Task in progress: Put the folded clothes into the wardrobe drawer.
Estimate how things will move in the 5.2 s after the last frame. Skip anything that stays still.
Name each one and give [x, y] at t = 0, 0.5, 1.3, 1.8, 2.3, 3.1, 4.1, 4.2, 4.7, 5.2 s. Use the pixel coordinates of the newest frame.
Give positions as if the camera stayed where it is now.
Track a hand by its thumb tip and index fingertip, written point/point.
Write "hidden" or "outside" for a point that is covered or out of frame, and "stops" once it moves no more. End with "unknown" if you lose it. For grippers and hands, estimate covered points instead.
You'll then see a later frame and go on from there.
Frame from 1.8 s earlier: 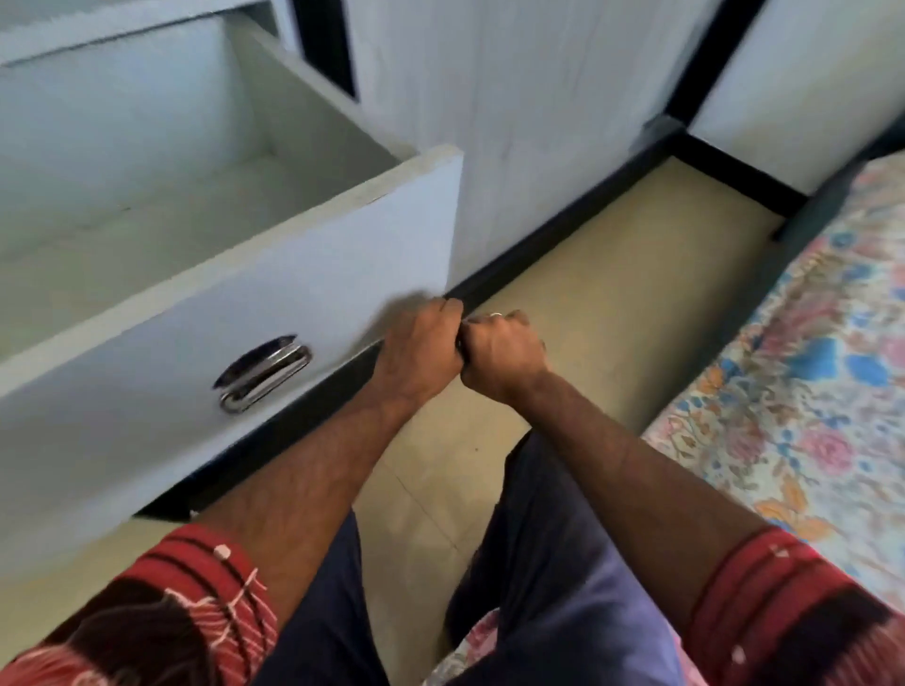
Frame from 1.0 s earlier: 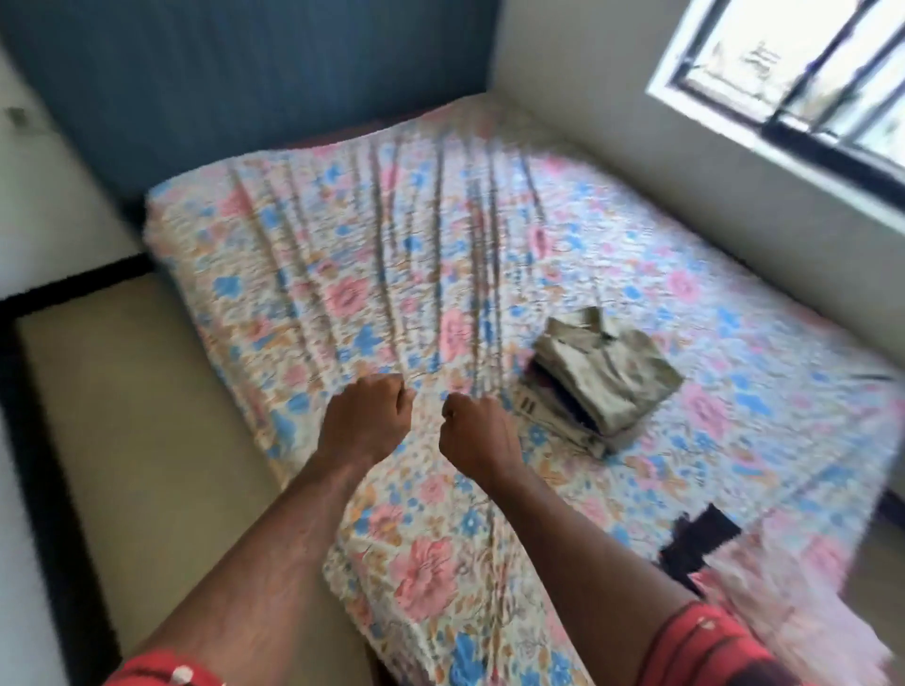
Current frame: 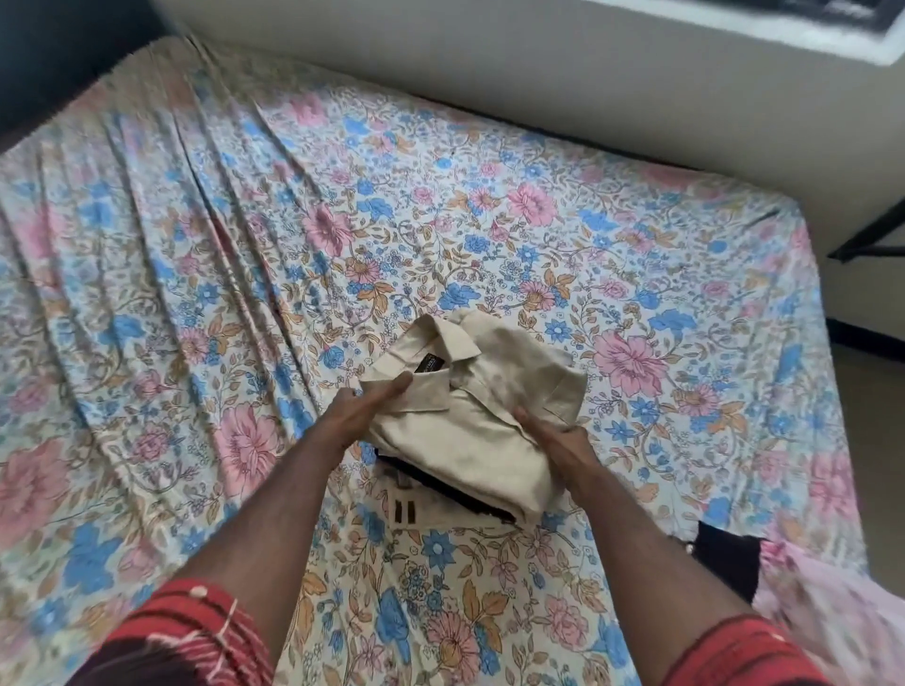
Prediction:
stack of folded clothes with beige shirt: [471, 417] [475, 420] [386, 554] outside hidden hidden hidden hidden hidden hidden
left hand: [412, 366]/[379, 394] [434, 386]/[416, 417] [319, 547]/[336, 544] outside unknown
right hand: [511, 412]/[546, 430] [508, 417]/[527, 437] [448, 563]/[438, 549] outside unknown

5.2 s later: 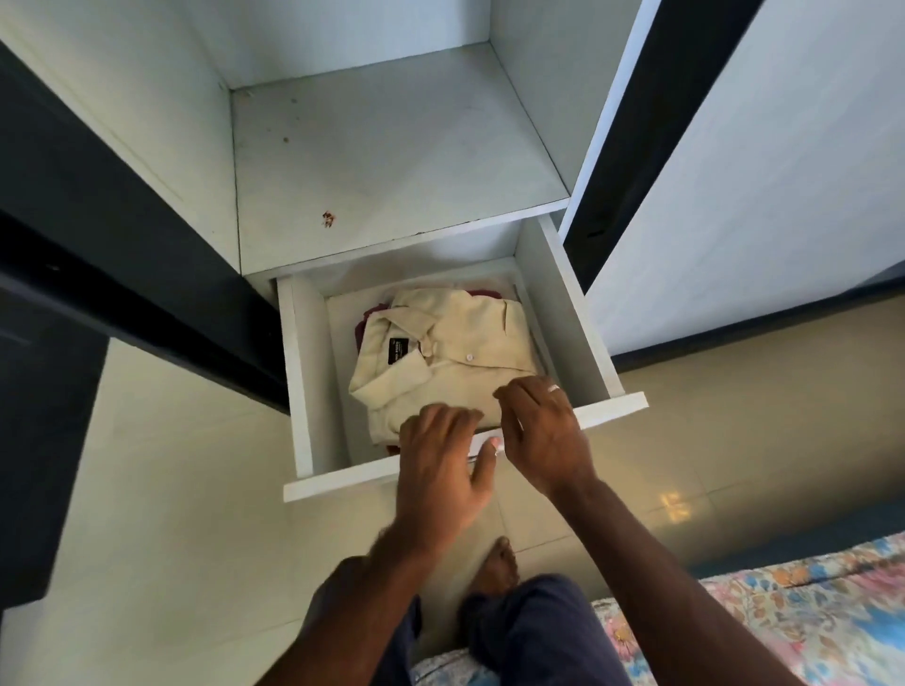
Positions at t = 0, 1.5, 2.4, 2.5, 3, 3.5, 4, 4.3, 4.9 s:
white drawer with metal handle: [470, 447] [434, 313] [422, 276] stops
white drawer with chipped corner: hidden [433, 334] [433, 334] [433, 334] [433, 328] [435, 332] [460, 427] [472, 465] [474, 470]
left hand: [491, 437]/[477, 420] [404, 376]/[395, 334] [415, 364]/[402, 326] [414, 377]/[406, 339] [425, 380]/[419, 338] [440, 386]/[426, 346] [461, 489]/[449, 451] [463, 536]/[461, 489] [467, 527]/[470, 516]
right hand: [512, 404]/[501, 398] [465, 376]/[456, 330] [444, 345]/[438, 304] [444, 362]/[435, 338] [446, 369]/[434, 335] [433, 382]/[432, 348] [469, 480]/[461, 442] [483, 528]/[473, 484] [496, 532]/[487, 492]

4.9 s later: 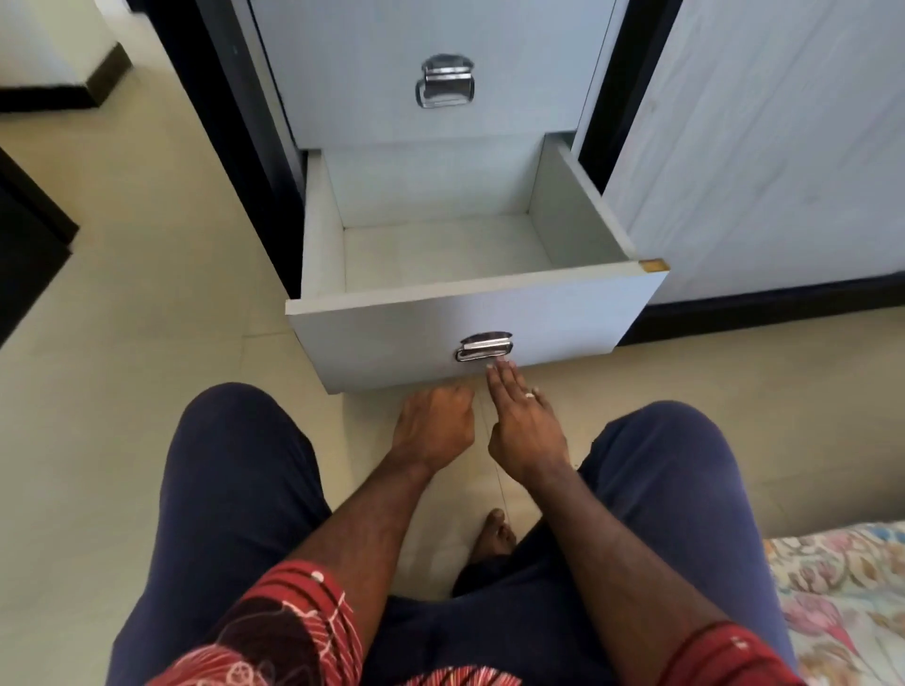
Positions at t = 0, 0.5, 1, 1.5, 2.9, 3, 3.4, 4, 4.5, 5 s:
left hand: [463, 405]/[468, 397] [502, 364]/[500, 375] [862, 145]/[833, 168] unknown
right hand: [503, 425]/[494, 367] [533, 368]/[529, 370] [893, 253]/[858, 266] unknown

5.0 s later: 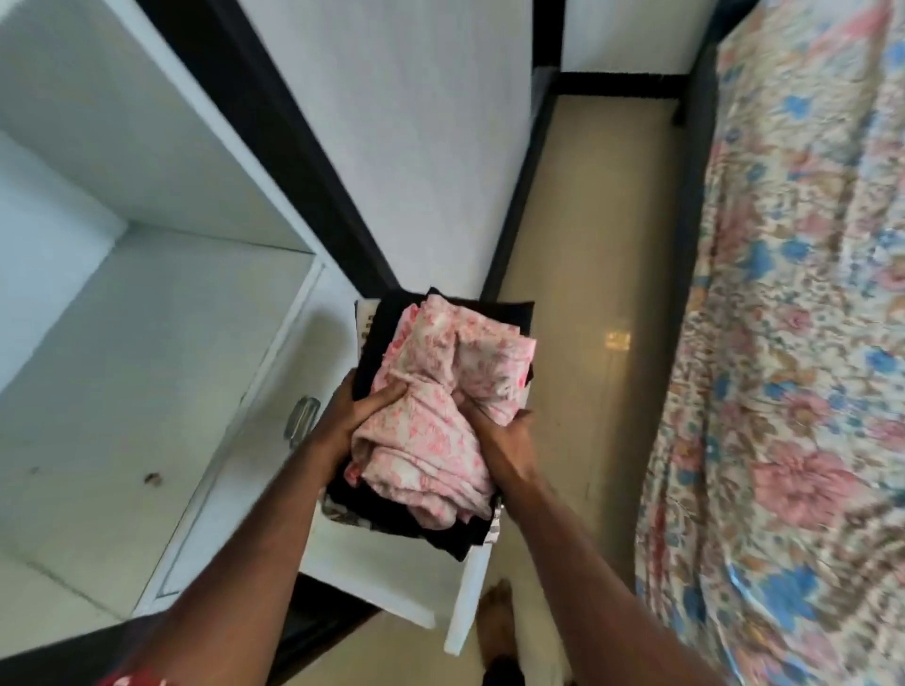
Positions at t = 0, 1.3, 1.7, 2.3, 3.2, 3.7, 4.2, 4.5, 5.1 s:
stack of folded pink and black clothes: [433, 417] [405, 443] [411, 449] [425, 452] [430, 469] [430, 469] hidden hidden hidden
white drawer with chipped corner: [474, 573] [474, 573] [474, 573] [474, 573] [506, 510] [416, 476] [354, 455] [347, 450] [352, 426]
left hand: [404, 392]/[391, 377] [429, 466]/[381, 443] [438, 470]/[384, 448] [423, 466]/[387, 459] [498, 553]/[473, 509] [441, 529]/[395, 502] [378, 487]/[331, 486] [375, 481]/[327, 481] [367, 454]/[356, 446]
right hand: [449, 402]/[494, 411] [419, 445]/[403, 402] [429, 445]/[411, 403] [433, 430]/[418, 418] [527, 477]/[492, 465] [446, 461]/[417, 443] [384, 449]/[353, 426] [378, 449]/[348, 424] [393, 406]/[379, 399]

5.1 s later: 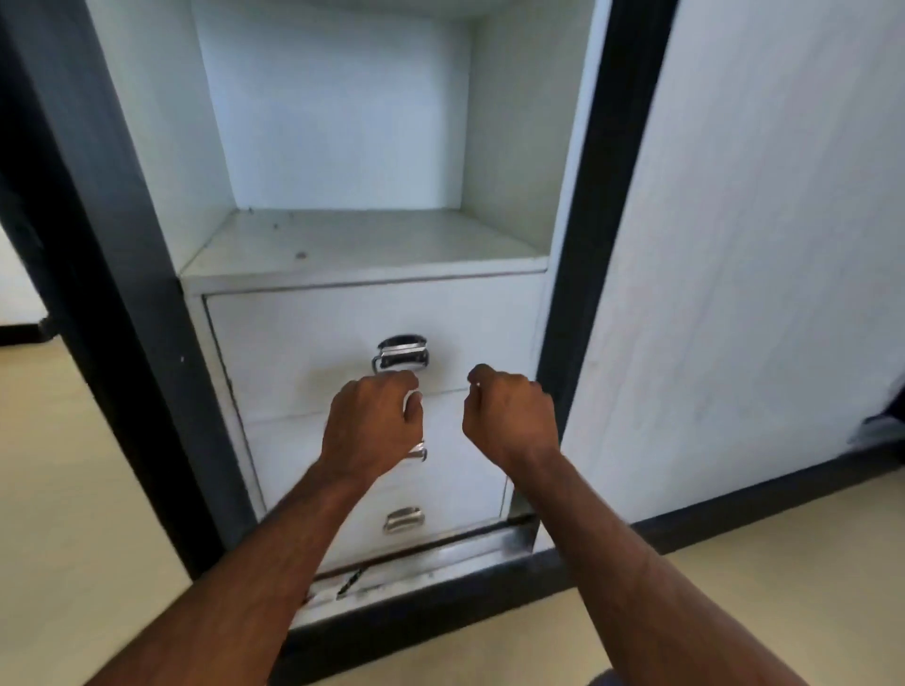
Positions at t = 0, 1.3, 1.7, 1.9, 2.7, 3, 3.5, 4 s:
pale wood-grain sliding wardrobe door: [742, 269] outside outside outside outside outside outside outside
left hand: [413, 395]/[414, 387] outside outside outside outside outside outside outside
right hand: [480, 390]/[475, 379] outside outside outside outside outside outside outside

